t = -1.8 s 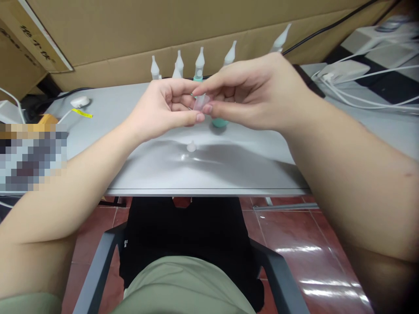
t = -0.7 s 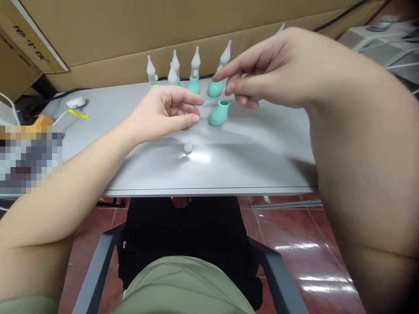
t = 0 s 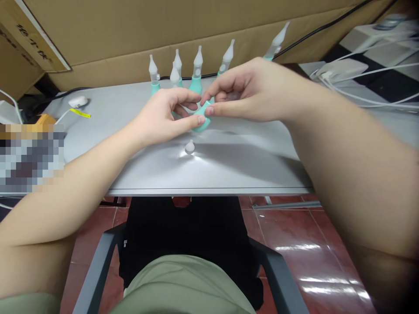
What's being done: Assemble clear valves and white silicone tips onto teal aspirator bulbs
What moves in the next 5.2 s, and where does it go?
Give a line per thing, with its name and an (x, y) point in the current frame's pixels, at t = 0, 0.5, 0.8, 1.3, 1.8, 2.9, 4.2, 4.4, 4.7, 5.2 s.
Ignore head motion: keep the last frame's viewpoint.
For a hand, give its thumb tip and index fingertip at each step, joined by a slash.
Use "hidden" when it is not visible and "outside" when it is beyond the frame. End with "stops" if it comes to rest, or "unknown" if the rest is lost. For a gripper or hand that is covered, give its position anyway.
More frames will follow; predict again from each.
teal aspirator bulb: (203, 120) (190, 111) (188, 110) (188, 105) (188, 101) (186, 107) (180, 119) (177, 119) (178, 113) (179, 128)
clear valve chamber: hidden (217, 102) (209, 97) (208, 88) (206, 87) (203, 98) (189, 95) (189, 96) (191, 103) (195, 100)
white silicone tip: (190, 147) (190, 147) (190, 147) (190, 147) (190, 147) (190, 147) (191, 147) (196, 135) (207, 86) (203, 92)
left hand: (204, 120)/(201, 112) (202, 119)/(197, 118) (198, 116)/(197, 115) (216, 105)/(196, 112) (207, 99)/(188, 112) (195, 105)/(187, 114) (182, 110)/(189, 109) (181, 109)/(190, 109) (202, 107)/(188, 118) (198, 102)/(187, 121)
right hand: (201, 112)/(201, 111) (210, 108)/(208, 83) (196, 103)/(209, 83) (203, 94)/(208, 73) (198, 94)/(213, 75) (191, 107)/(216, 92) (194, 149)/(190, 152) (194, 131)/(193, 132) (198, 80)/(210, 78) (198, 85)/(205, 82)

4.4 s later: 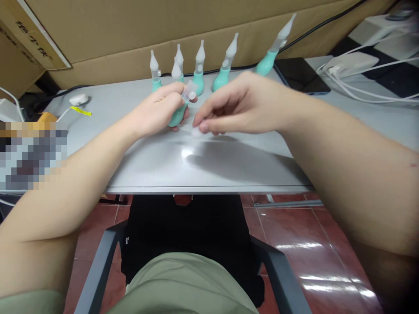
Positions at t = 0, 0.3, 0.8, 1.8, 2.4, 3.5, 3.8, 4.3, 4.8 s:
teal aspirator bulb: (177, 115) (179, 108) (179, 124) (181, 126) (180, 130) (190, 104) (210, 96) (201, 94) (208, 97)
clear valve chamber: (190, 92) (192, 99) (196, 96) (197, 99) (197, 102) (201, 91) (216, 75) (204, 78) (210, 78)
white silicone tip: (197, 132) (209, 81) (205, 87) (204, 91) (203, 97) (211, 75) (221, 55) (207, 62) (213, 64)
left hand: (182, 105)/(191, 105) (204, 103)/(189, 114) (199, 98)/(188, 117) (206, 96)/(198, 118) (221, 101)/(189, 123) (199, 108)/(197, 109) (186, 77)/(173, 88) (163, 41)/(144, 58) (178, 38)/(149, 74)
right hand: (195, 128)/(194, 129) (199, 75)/(212, 72) (200, 80)/(207, 76) (193, 92)/(203, 85) (195, 99)/(200, 91) (194, 89)/(199, 78) (197, 76)/(218, 58) (200, 78)/(208, 63) (243, 44)/(270, 57)

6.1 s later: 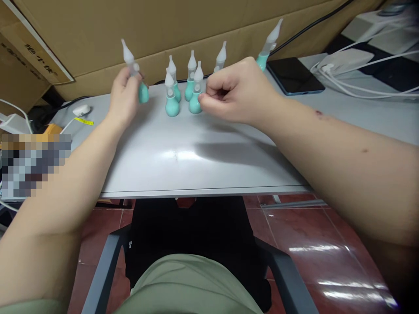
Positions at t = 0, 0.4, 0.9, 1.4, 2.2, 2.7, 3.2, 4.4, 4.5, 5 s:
teal aspirator bulb: (142, 92) (170, 127) (169, 137) (169, 143) (163, 127) (166, 131) hidden (173, 134) (172, 134) (174, 123)
clear valve chamber: (134, 69) (185, 109) (186, 117) (186, 126) (181, 103) (185, 110) (187, 111) (189, 116) (188, 116) (196, 105)
white silicone tip: (128, 54) (193, 100) (191, 110) (190, 121) (190, 138) (191, 143) stops
left hand: (148, 69)/(144, 86) (196, 104)/(181, 122) (196, 122)/(187, 132) (196, 132)/(186, 142) (188, 112)/(181, 116) (196, 123)/(182, 122) unknown
right hand: (204, 97)/(224, 100) (191, 94)/(192, 87) (183, 115)/(185, 111) (184, 120)/(190, 119) (191, 141)/(190, 139) (186, 128)/(194, 125) (177, 118)/(184, 116) (178, 114)/(188, 115) (176, 114)/(187, 115) (187, 97)/(193, 101)

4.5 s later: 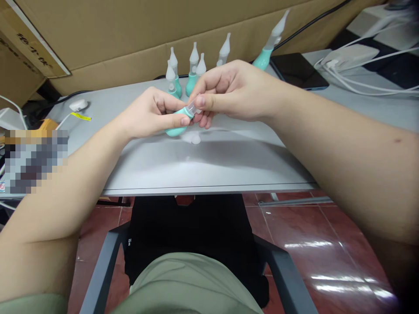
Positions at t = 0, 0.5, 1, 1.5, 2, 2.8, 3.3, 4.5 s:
teal aspirator bulb: (177, 126) (179, 114) (186, 114) (187, 122) stops
clear valve chamber: (192, 109) (200, 97) (196, 117) (195, 115) (191, 102) (185, 88) stops
left hand: (201, 124)/(185, 126) (195, 124)/(192, 112) (192, 118)/(195, 113) (185, 114)/(200, 94) (207, 121)/(195, 93) (201, 104)/(195, 80) (214, 108)/(198, 86) (191, 85)/(198, 77)
right hand: (180, 107)/(191, 108) (191, 88)/(198, 92) (190, 127)/(185, 119) (187, 114)/(191, 117) (186, 109)/(192, 94) (187, 90)/(190, 96) (185, 94)/(196, 99) (186, 92)/(195, 96)

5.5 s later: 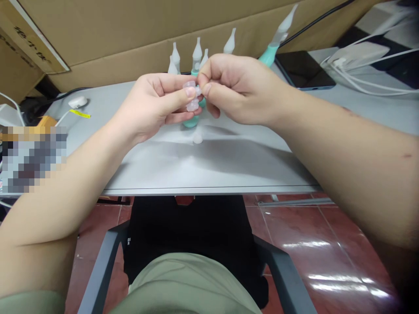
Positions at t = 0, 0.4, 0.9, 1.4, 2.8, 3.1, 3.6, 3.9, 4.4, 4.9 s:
clear valve chamber: (191, 96) (189, 91) (189, 99) (187, 107) (185, 122) (184, 123) (186, 130) stops
white silicone tip: (198, 137) (198, 137) (198, 137) (198, 137) (198, 137) (198, 137) (195, 133) (196, 111) (198, 109) (185, 95)
small translucent valve plug: (198, 91) (196, 87) (196, 95) (196, 103) (192, 155) stops
left hand: (203, 90)/(203, 91) (206, 84)/(201, 86) (207, 92)/(207, 96) (207, 101)/(197, 108) (184, 131)/(186, 125) (183, 132)/(186, 126) (183, 140)/(190, 130) (187, 133)/(194, 111) (198, 115)/(196, 111) (204, 103)/(188, 98)
right hand: (190, 99)/(202, 94) (187, 99)/(204, 90) (188, 105)/(200, 99) (193, 112)/(203, 108) (201, 137)/(197, 144) (201, 132)/(193, 134) (199, 126)/(195, 131) (190, 106)/(197, 110) (184, 110)/(189, 110) (184, 95)/(193, 91)

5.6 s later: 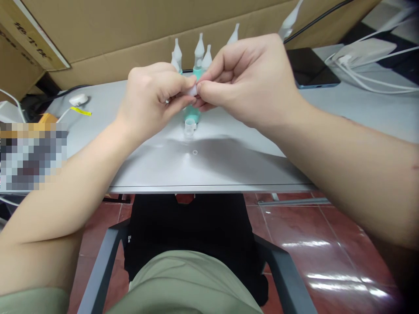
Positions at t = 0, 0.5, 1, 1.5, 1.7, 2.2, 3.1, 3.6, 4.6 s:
left hand: (193, 96)/(191, 101) (195, 103)/(186, 101) (185, 94)/(185, 95) (185, 94)/(186, 98) (190, 96)/(186, 97) (182, 94)/(189, 100) (190, 93)/(185, 99) (187, 96)/(187, 99) (193, 92)/(185, 95)
right hand: (195, 87)/(201, 90) (191, 94)/(195, 94) (192, 88)/(196, 87) (191, 92)/(199, 90) (183, 88)/(198, 85) (181, 95)/(197, 88) (184, 95)/(201, 90) (178, 95)/(196, 85) (185, 90)/(201, 85)

